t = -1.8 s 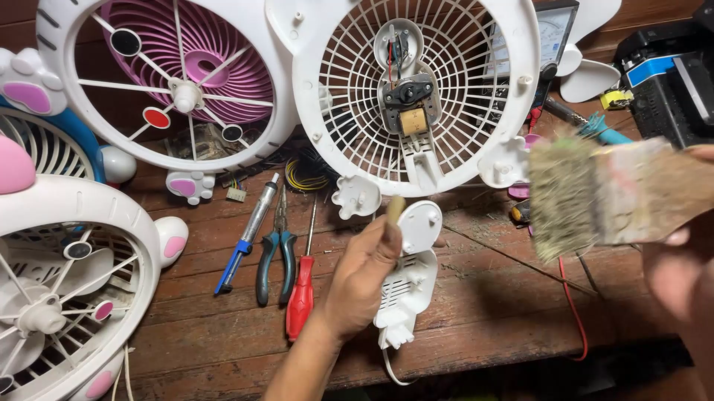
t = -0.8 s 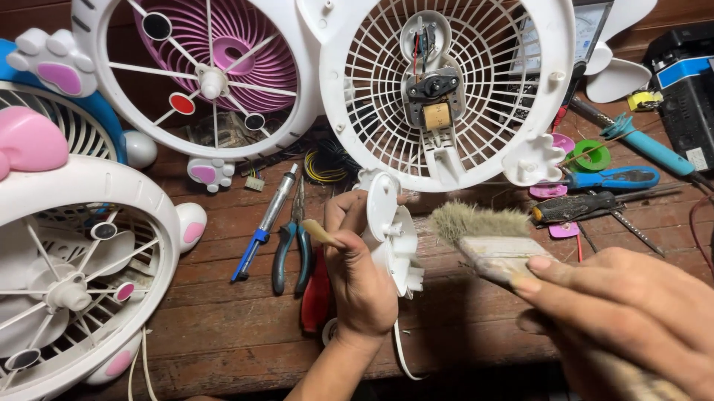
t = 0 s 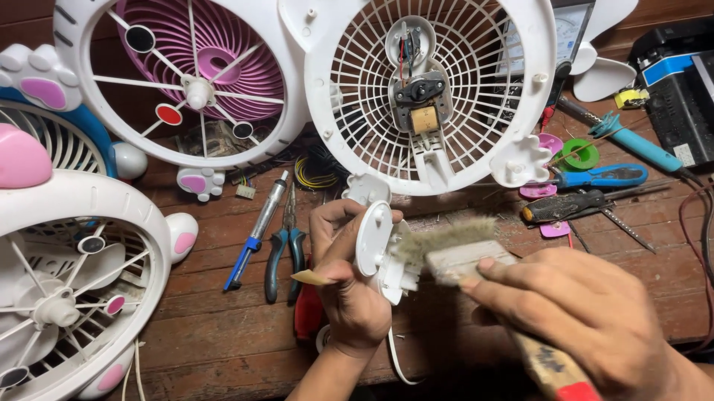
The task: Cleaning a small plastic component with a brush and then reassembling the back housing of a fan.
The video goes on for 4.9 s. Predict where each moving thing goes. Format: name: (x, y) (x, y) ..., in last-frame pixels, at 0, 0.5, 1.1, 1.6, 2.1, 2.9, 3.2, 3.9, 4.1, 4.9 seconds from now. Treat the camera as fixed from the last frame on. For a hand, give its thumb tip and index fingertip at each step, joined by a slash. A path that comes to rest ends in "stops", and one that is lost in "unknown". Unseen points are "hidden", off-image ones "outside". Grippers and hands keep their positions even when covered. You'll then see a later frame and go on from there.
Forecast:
wooden paintbrush with red tip: (491, 290) (503, 303) (506, 271) (498, 309) (481, 318) (484, 290) (477, 293) (510, 300) (538, 262) (506, 277)
white slotted plastic motor cover: (385, 254) (367, 248) (344, 244) (327, 235) (337, 239) (331, 238) (329, 238) (343, 245) (356, 249) (381, 270)
left hand: (326, 276)/(400, 218) (287, 257)/(344, 208) (246, 249)/(340, 207) (229, 240)/(294, 185) (240, 232)/(330, 199) (239, 233)/(294, 189) (238, 234)/(299, 190) (244, 240)/(336, 206) (254, 238)/(355, 207) (301, 318)/(404, 244)
right hand: (520, 354)/(474, 289) (492, 333)/(479, 303) (494, 264)/(487, 256) (568, 365)/(502, 330) (523, 367)/(472, 345) (518, 375)/(480, 305) (512, 359)/(473, 318) (498, 315)/(488, 293) (575, 288)/(563, 259) (510, 267)/(504, 261)

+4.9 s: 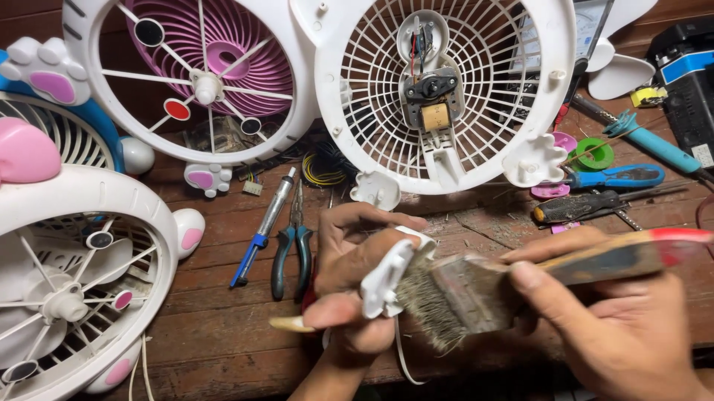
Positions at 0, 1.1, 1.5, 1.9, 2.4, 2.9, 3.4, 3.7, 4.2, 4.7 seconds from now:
wooden paintbrush with red tip: (519, 281) (506, 291) (552, 273) (474, 308) (471, 295) (495, 289) (533, 291) (477, 295) (522, 287) (552, 273)
white slotted plastic motor cover: (393, 273) (397, 275) (371, 245) (386, 245) (386, 243) (386, 245) (387, 242) (409, 250) (426, 266) (391, 248)
left hand: (312, 320)/(416, 246) (330, 315)/(423, 246) (276, 264)/(345, 200) (301, 237)/(379, 201) (303, 223)/(382, 188) (310, 223)/(380, 192) (324, 238)/(347, 200) (370, 247)/(414, 215) (399, 291)/(436, 233) (312, 259)/(374, 203)
right hand: (523, 270)/(517, 264) (488, 298)/(475, 279) (528, 274)/(523, 259) (495, 348)/(450, 302) (488, 350)/(449, 306) (495, 324)/(481, 295) (505, 301)/(502, 281) (474, 327)/(450, 289) (490, 289)/(480, 271) (529, 270)/(534, 276)

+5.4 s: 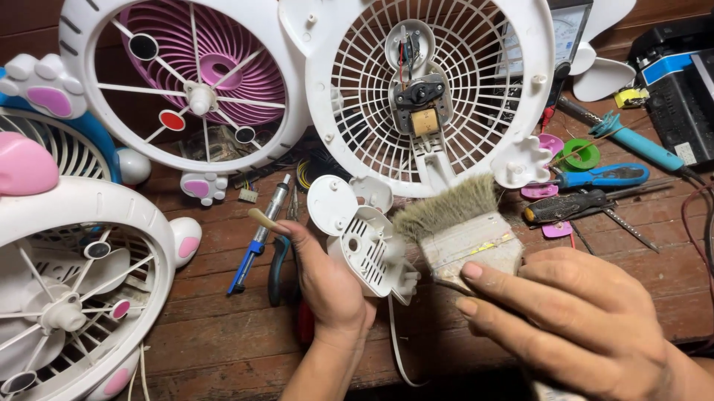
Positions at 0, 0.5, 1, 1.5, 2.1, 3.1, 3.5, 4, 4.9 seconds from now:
wooden paintbrush with red tip: (485, 273) (456, 277) (486, 267) (478, 262) (473, 275) (512, 277) (509, 282) (520, 313) (507, 290)
white slotted plastic motor cover: (363, 243) (381, 236) (379, 245) (399, 282) (383, 254) (411, 230) (365, 207) (423, 265) (399, 273)
left hand: (286, 230)/(324, 200) (364, 235)/(393, 202) (312, 213)/(395, 196) (329, 213)/(448, 220) (319, 206)/(410, 205) (468, 274)/(399, 191) (412, 232)/(340, 168) (455, 294)/(427, 222) (419, 314)/(407, 243)
right hand: (465, 347)/(441, 314) (461, 339)/(435, 309) (508, 325)/(496, 301) (520, 338)/(491, 305) (510, 348)/(491, 310) (506, 301)/(536, 299) (491, 286)/(522, 286) (517, 282)/(524, 269) (513, 253)/(537, 245)

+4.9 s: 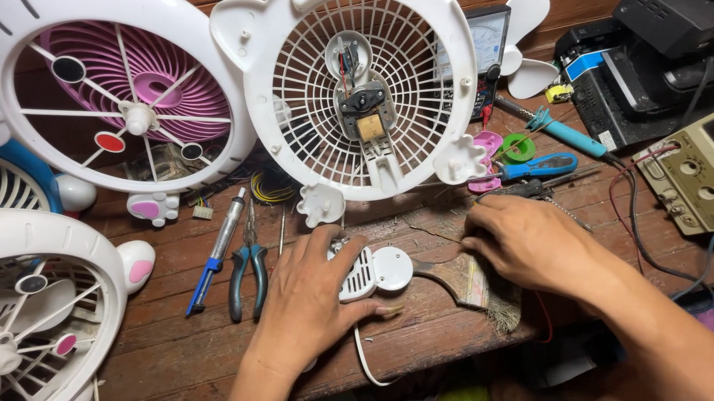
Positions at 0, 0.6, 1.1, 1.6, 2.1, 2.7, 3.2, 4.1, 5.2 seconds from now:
thin wooden stick: (457, 239) (443, 237) (470, 190) (482, 216) (501, 207) (517, 199) (436, 266) (376, 169) (383, 166)
left hand: (380, 311)/(361, 243) (374, 308)/(359, 236) (407, 286)/(379, 237) (451, 302)/(449, 308) (441, 302)/(438, 316) (437, 302)/(434, 314) (437, 298)/(451, 284) (448, 319)/(444, 300) (379, 242)/(350, 194)
right hand: (464, 243)/(484, 234) (459, 231)/(471, 227) (473, 199)/(485, 174) (509, 206)/(520, 200) unknown

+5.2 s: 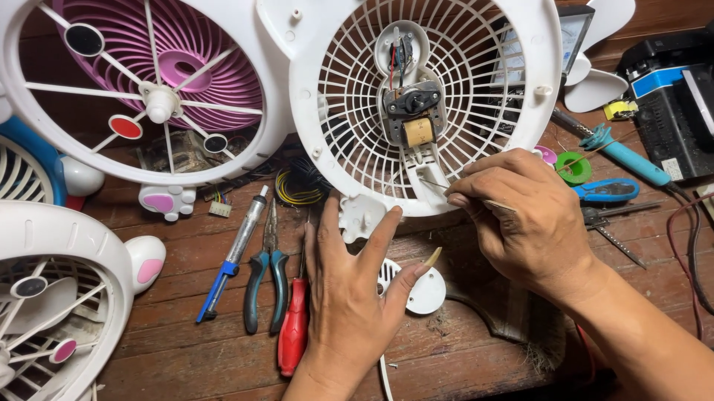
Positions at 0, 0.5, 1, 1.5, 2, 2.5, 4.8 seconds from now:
thin wooden stick: (474, 197) (473, 191) (476, 192) (564, 177) (623, 180) (619, 174) (498, 200)
left hand: (423, 264)/(396, 209) (422, 264)/(397, 211) (422, 265)/(397, 210) (421, 263)/(398, 210) (377, 233)/(320, 207) (371, 198)/(356, 190) (373, 253)/(356, 216)
right hand: (456, 190)/(459, 193) (459, 186)/(460, 190) (459, 186)/(461, 190) (534, 169)/(521, 182) (585, 164)/(560, 176) (580, 158)/(550, 170) (525, 236)/(504, 210)

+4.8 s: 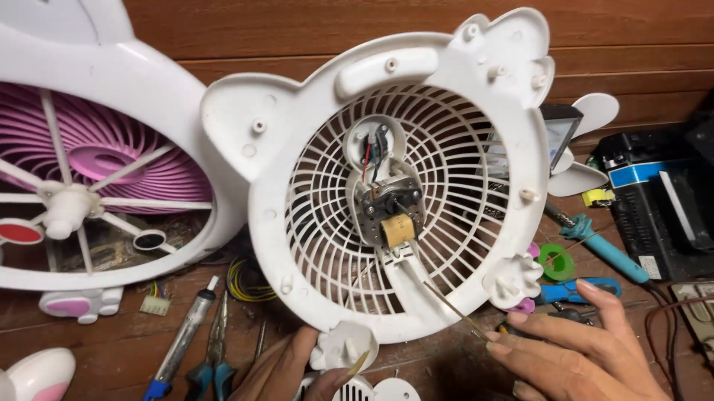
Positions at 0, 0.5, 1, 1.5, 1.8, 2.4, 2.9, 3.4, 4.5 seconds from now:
white slotted plastic motor cover: (359, 392) (359, 392) (359, 392) (359, 392) (359, 392) (359, 392) (359, 392) (337, 392) outside
thin wooden stick: (485, 334) (468, 324) (454, 315) (528, 388) outside outside (505, 393) outside outside
white cat-shaped fan back housing with motor: (396, 198) (389, 202) (383, 205) (443, 229) (416, 214) (402, 217) (405, 242) stops
right hand: (515, 370)/(490, 337) (570, 314)/(536, 312) (481, 340)/(465, 317) (497, 353)/(477, 355) (543, 371)/(522, 365) outside/(550, 396) (495, 388)/(496, 347) outside/(333, 394) outside

